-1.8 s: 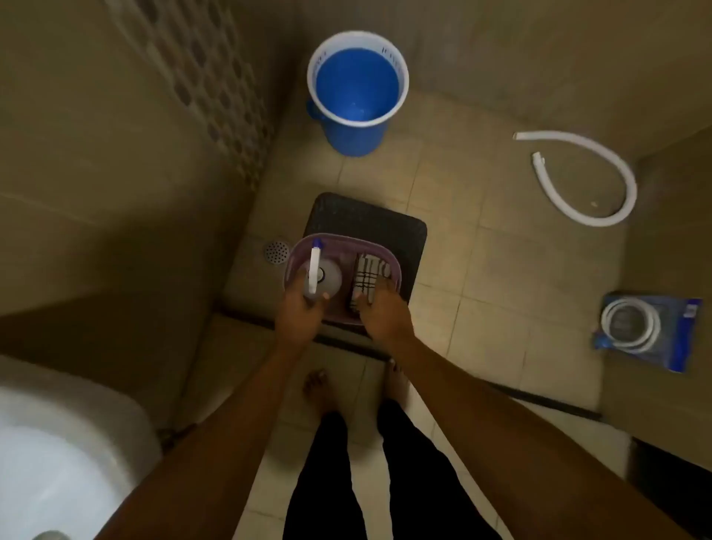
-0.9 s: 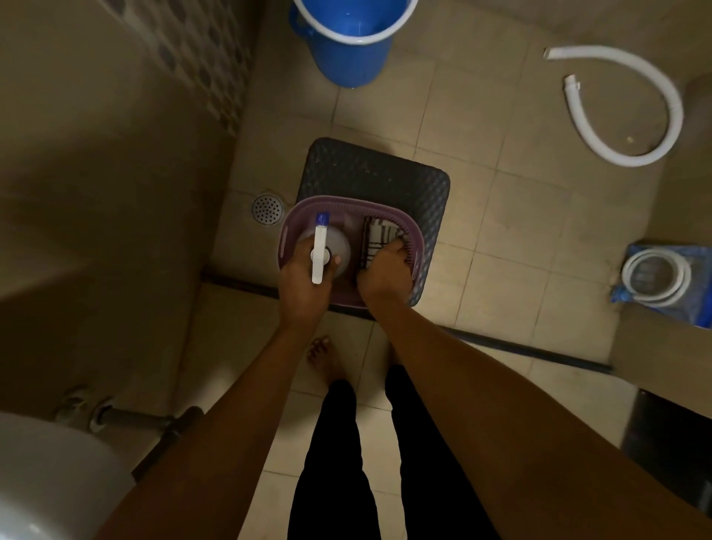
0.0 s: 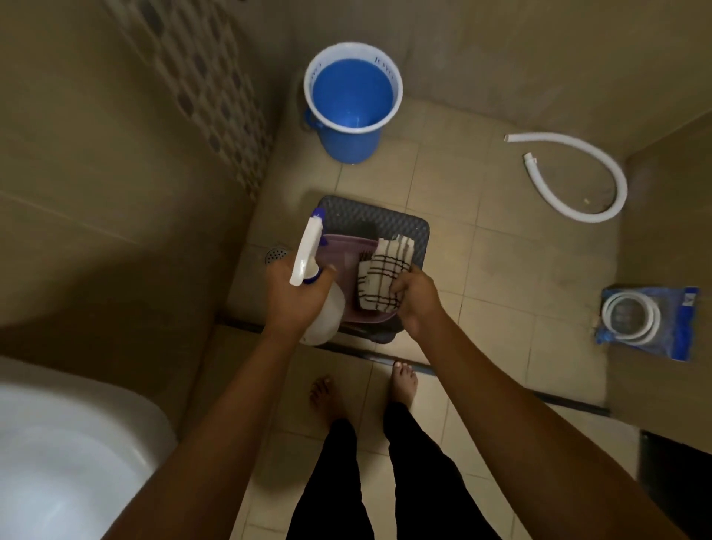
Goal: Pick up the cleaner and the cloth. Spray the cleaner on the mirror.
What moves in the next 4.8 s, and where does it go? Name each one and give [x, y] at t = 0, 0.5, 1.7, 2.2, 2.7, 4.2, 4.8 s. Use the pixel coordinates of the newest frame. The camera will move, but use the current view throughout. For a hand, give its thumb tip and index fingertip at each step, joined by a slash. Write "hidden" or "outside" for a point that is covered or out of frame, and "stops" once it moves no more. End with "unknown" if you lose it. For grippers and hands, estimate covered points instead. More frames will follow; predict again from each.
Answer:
white spray bottle with blue nozzle: [315, 287] [265, 292] hidden hidden hidden hidden hidden
left hand: [329, 268]/[320, 272] [293, 237]/[276, 232] unknown
right hand: [389, 292]/[381, 271] [396, 243]/[367, 240] unknown

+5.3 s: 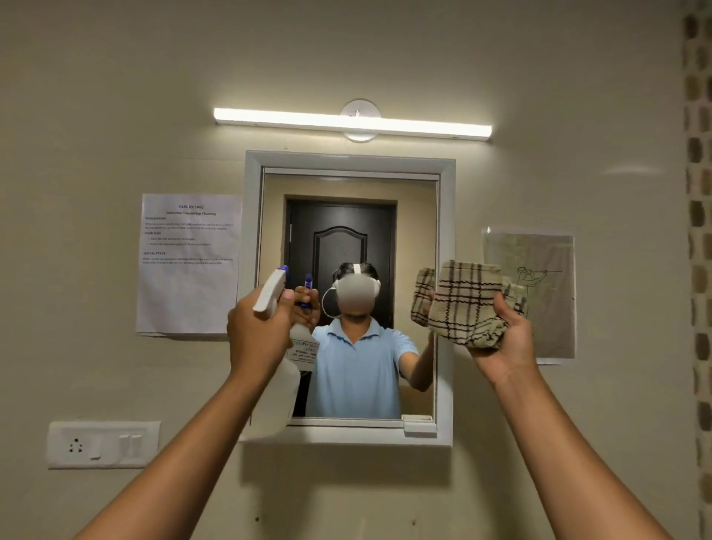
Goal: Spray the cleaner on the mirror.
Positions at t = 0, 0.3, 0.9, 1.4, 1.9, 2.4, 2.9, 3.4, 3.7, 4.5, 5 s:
white spray bottle with blue nozzle: [273, 359] [257, 317] [260, 298] [343, 305] [385, 323] [335, 364] [253, 387] [264, 422] [353, 423] [332, 465] [195, 501]
beige plaid cloth: [473, 304] [483, 298] [505, 285] [535, 286] [530, 287] [487, 288] [435, 289] [464, 295] [494, 310] [475, 342] [413, 352]
left hand: [286, 289]/[277, 283] [272, 244]/[266, 246] [274, 228]/[267, 233] [370, 227]/[366, 241] [412, 253]/[402, 251] [358, 289]/[350, 283] [273, 301]/[269, 301] [285, 335]/[281, 341] [375, 340]/[362, 332] [355, 379]/[350, 381] [226, 403]/[226, 419]
right hand: [491, 294]/[477, 285] [500, 286]/[493, 277] [521, 270]/[518, 260] [577, 285]/[552, 260] [547, 276]/[543, 264] [504, 278]/[494, 270] [455, 278]/[441, 269] [480, 278]/[466, 274] [515, 296]/[499, 289] [492, 329]/[479, 320] [432, 339]/[417, 327]

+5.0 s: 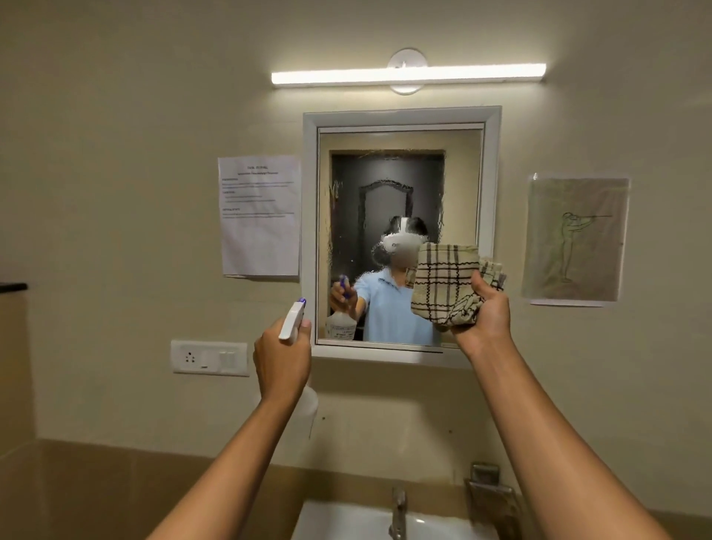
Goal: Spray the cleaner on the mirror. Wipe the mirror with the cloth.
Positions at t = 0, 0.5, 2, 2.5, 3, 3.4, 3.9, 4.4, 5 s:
white spray bottle with blue nozzle: [290, 379] [314, 418] [409, 423] [477, 465] outside outside outside outside outside
beige plaid cloth: [451, 285] [471, 308] [516, 378] [609, 488] outside outside outside outside outside
left hand: [305, 317]/[306, 328] [332, 349]/[336, 360] [424, 358]/[426, 365] [498, 400]/[497, 405] outside outside outside outside outside
right hand: [468, 274]/[455, 265] [487, 297]/[473, 286] [532, 368]/[520, 357] [637, 482]/[615, 466] outside outside outside outside outside

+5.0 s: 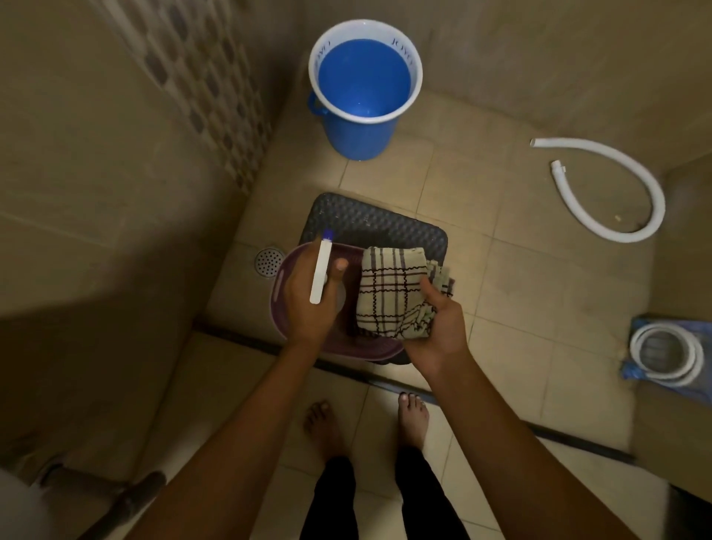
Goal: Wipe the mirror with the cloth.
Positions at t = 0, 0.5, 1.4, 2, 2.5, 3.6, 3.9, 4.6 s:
beige plaid cloth: [398, 292] [399, 291] [415, 274] hidden hidden hidden hidden hidden
left hand: [343, 263]/[329, 251] [325, 304]/[306, 283] [304, 308]/[290, 270] [91, 329]/outside unknown
right hand: [417, 281]/[402, 269] [418, 280]/[401, 268] [423, 272]/[402, 247] unknown

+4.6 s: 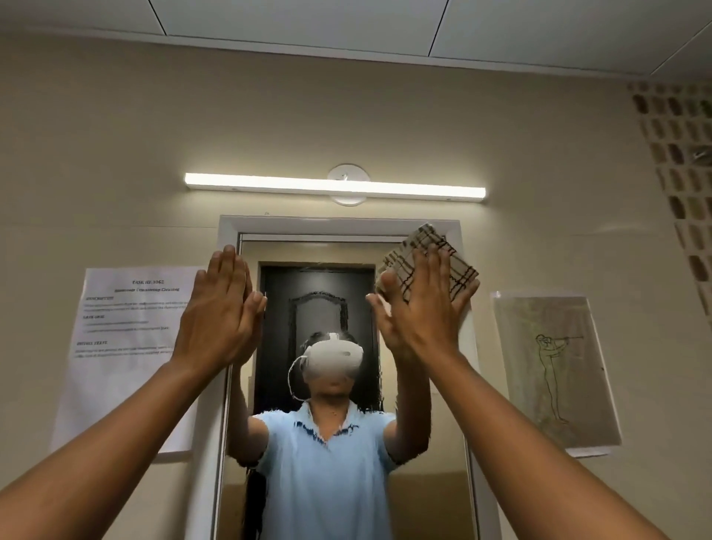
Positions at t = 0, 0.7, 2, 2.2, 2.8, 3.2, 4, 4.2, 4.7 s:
beige plaid cloth: [431, 265] [338, 265] [399, 266] [419, 279] [423, 336] [386, 271] [276, 290] [274, 319] [307, 359]
left hand: [256, 294]/[238, 255] [233, 300]/[231, 251] [230, 305]/[227, 256] [229, 309]/[228, 259] [222, 325]/[223, 278] [220, 323]/[223, 278] [217, 338]/[218, 293] [215, 365]/[218, 317] [207, 401]/[215, 343]
right hand: [382, 278]/[423, 244] [301, 282]/[336, 238] [371, 289]/[393, 243] [390, 301]/[415, 257] [395, 352]/[420, 309] [352, 282]/[373, 242] [233, 306]/[243, 262] [233, 342]/[243, 294] [282, 391]/[283, 340]

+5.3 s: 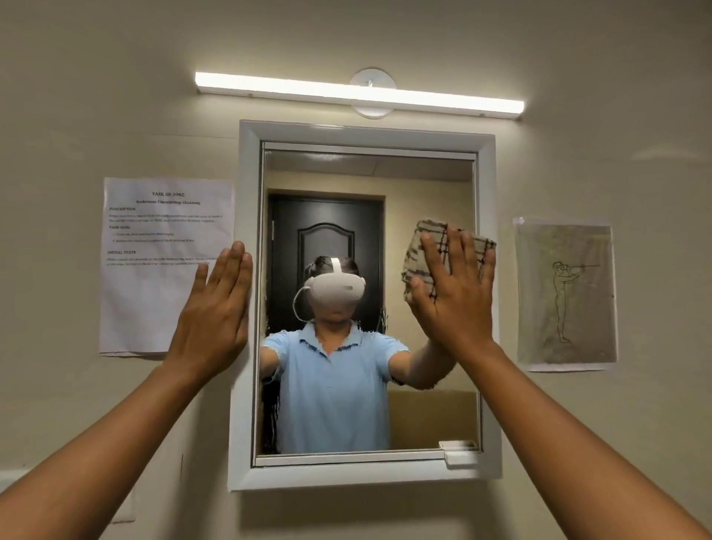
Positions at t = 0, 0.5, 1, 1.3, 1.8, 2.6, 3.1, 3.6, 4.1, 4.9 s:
beige plaid cloth: [448, 263] [429, 292] [304, 188] [299, 221] [298, 324] [445, 303] [425, 365] [302, 346] [307, 402] [426, 401]
left hand: [240, 305]/[245, 254] [243, 299]/[245, 253] [244, 296]/[246, 255] [242, 298]/[244, 258] [252, 336]/[248, 290] [257, 356]/[252, 301] [253, 372]/[249, 321] [242, 372]/[247, 328] [244, 377]/[246, 329] [247, 404]/[246, 353]
right hand: [419, 278]/[432, 236] [396, 305]/[415, 267] [265, 199]/[278, 155] [264, 237]/[272, 194] [262, 348]/[269, 301] [415, 322]/[423, 279] [385, 380]/[404, 336] [262, 364]/[275, 318] [286, 438]/[283, 391] [390, 416]/[409, 370]

